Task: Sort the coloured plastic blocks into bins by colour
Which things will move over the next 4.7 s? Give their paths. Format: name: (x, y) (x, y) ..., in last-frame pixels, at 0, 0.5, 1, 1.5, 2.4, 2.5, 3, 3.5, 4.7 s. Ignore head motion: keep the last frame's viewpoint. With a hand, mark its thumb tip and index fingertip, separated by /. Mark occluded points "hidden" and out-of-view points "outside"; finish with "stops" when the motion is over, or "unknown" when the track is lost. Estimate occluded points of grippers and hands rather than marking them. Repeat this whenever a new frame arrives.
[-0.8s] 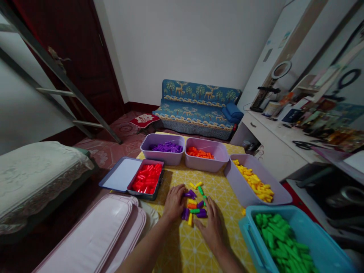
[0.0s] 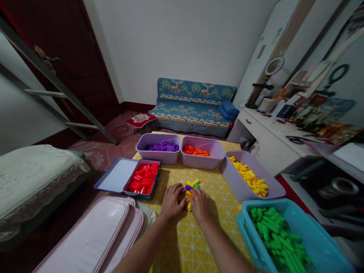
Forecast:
yellow plastic block: (197, 182) (197, 183) (196, 181) (198, 189) (200, 204) (200, 200) hidden hidden (196, 212)
orange plastic block: (189, 196) (194, 195) (194, 195) (194, 195) (194, 195) (194, 195) (194, 195) (190, 190) (210, 178)
right hand: (192, 197)/(189, 191) (200, 185)/(199, 182) (212, 176)/(211, 175) (199, 191)/(192, 186) (202, 206)/(198, 200) (201, 202)/(198, 197) (193, 190)/(188, 189) (195, 188)/(190, 187) (206, 173)/(205, 171)

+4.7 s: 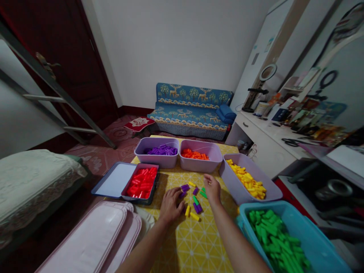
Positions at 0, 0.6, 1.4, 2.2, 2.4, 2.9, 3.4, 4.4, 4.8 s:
purple plastic block: (183, 195) (183, 194) (175, 175) hidden hidden hidden hidden hidden hidden
purple plastic block: (197, 208) (197, 208) (197, 208) (197, 208) (197, 208) (197, 208) (199, 203) (188, 196) (190, 195)
left hand: (183, 202)/(185, 193) (182, 199)/(184, 192) (176, 173)/(175, 173) (183, 210)/(187, 205) (181, 205)/(185, 203) (194, 204)/(202, 198) (190, 202)/(196, 200) (183, 198)/(183, 194) (184, 197)/(186, 195)
right hand: (205, 176)/(203, 174) (212, 195)/(209, 187) stops

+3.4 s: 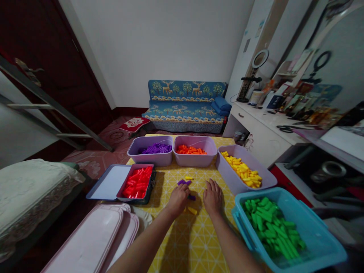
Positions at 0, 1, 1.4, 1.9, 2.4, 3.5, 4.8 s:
purple plastic block: (192, 198) (181, 192) (181, 191) (151, 147) hidden hidden hidden
purple plastic block: (181, 183) (181, 183) (181, 183) (181, 183) (182, 183) (180, 186) (163, 151)
left hand: (187, 198)/(192, 196) (179, 194)/(180, 190) (180, 193)/(182, 191) (154, 145)/(153, 146) (178, 184)/(183, 178) (182, 190)/(183, 184) (167, 151)/(164, 148)
right hand: (207, 190)/(207, 181) (207, 190)/(207, 182) (207, 190)/(206, 182) (207, 190)/(206, 182) (207, 190)/(206, 182) (207, 190)/(206, 182) (199, 191)/(198, 182)

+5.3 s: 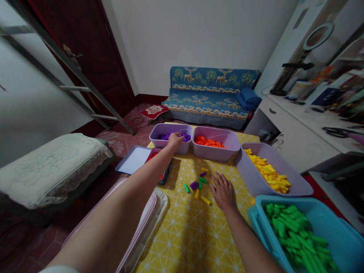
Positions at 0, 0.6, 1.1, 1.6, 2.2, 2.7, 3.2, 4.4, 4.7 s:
yellow plastic block: (205, 170) (205, 170) (205, 170) (203, 169) (227, 158) hidden hidden hidden hidden
green plastic block: (200, 184) (200, 184) (200, 184) (200, 184) (200, 184) (200, 184) (211, 181) hidden hidden
green plastic block: (187, 188) (190, 190) (197, 180) stops
left hand: (185, 137)/(183, 132) (189, 196)/(192, 179) (187, 180)/(191, 172) stops
right hand: (212, 184)/(212, 175) (212, 184)/(212, 175) (216, 184)/(213, 176) (206, 169)/(204, 166) (223, 160)/(223, 160) (218, 172)/(219, 173) (210, 182)/(210, 182) (204, 191)/(208, 182) (201, 198)/(201, 190)

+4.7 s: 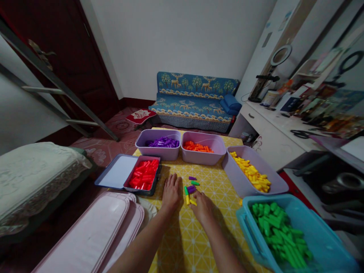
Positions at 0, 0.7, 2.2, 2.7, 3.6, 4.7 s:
yellow plastic block: (193, 202) hidden (188, 192) stops
purple plastic block: (192, 189) (192, 189) (192, 189) (191, 188) (179, 162) hidden
right hand: (192, 205)/(192, 197) (204, 188)/(204, 178) stops

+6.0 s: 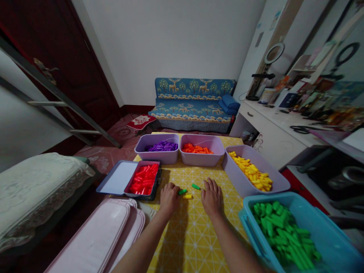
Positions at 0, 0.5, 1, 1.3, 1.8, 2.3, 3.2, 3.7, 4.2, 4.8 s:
yellow plastic block: (187, 196) (187, 196) (187, 196) (187, 196) (188, 195) (191, 190) hidden hidden hidden hidden
green plastic block: (196, 187) (196, 187) (196, 187) (196, 187) (196, 187) (196, 187) (196, 187) (199, 186) (246, 187) hidden
left hand: (179, 195)/(179, 192) (178, 196)/(179, 193) (232, 154)/(230, 149) (194, 177)/(196, 175) (189, 196)/(191, 194) (191, 191)/(192, 188) (186, 184)/(186, 178) (185, 194)/(189, 190) stops
right hand: (204, 190)/(204, 180) (204, 190)/(204, 180) (205, 190)/(205, 181) (205, 189)/(205, 181) (204, 190)/(204, 181) (205, 190)/(204, 181) (205, 190)/(205, 181) (198, 194)/(194, 185) (230, 192)/(248, 185) (207, 192)/(211, 181)

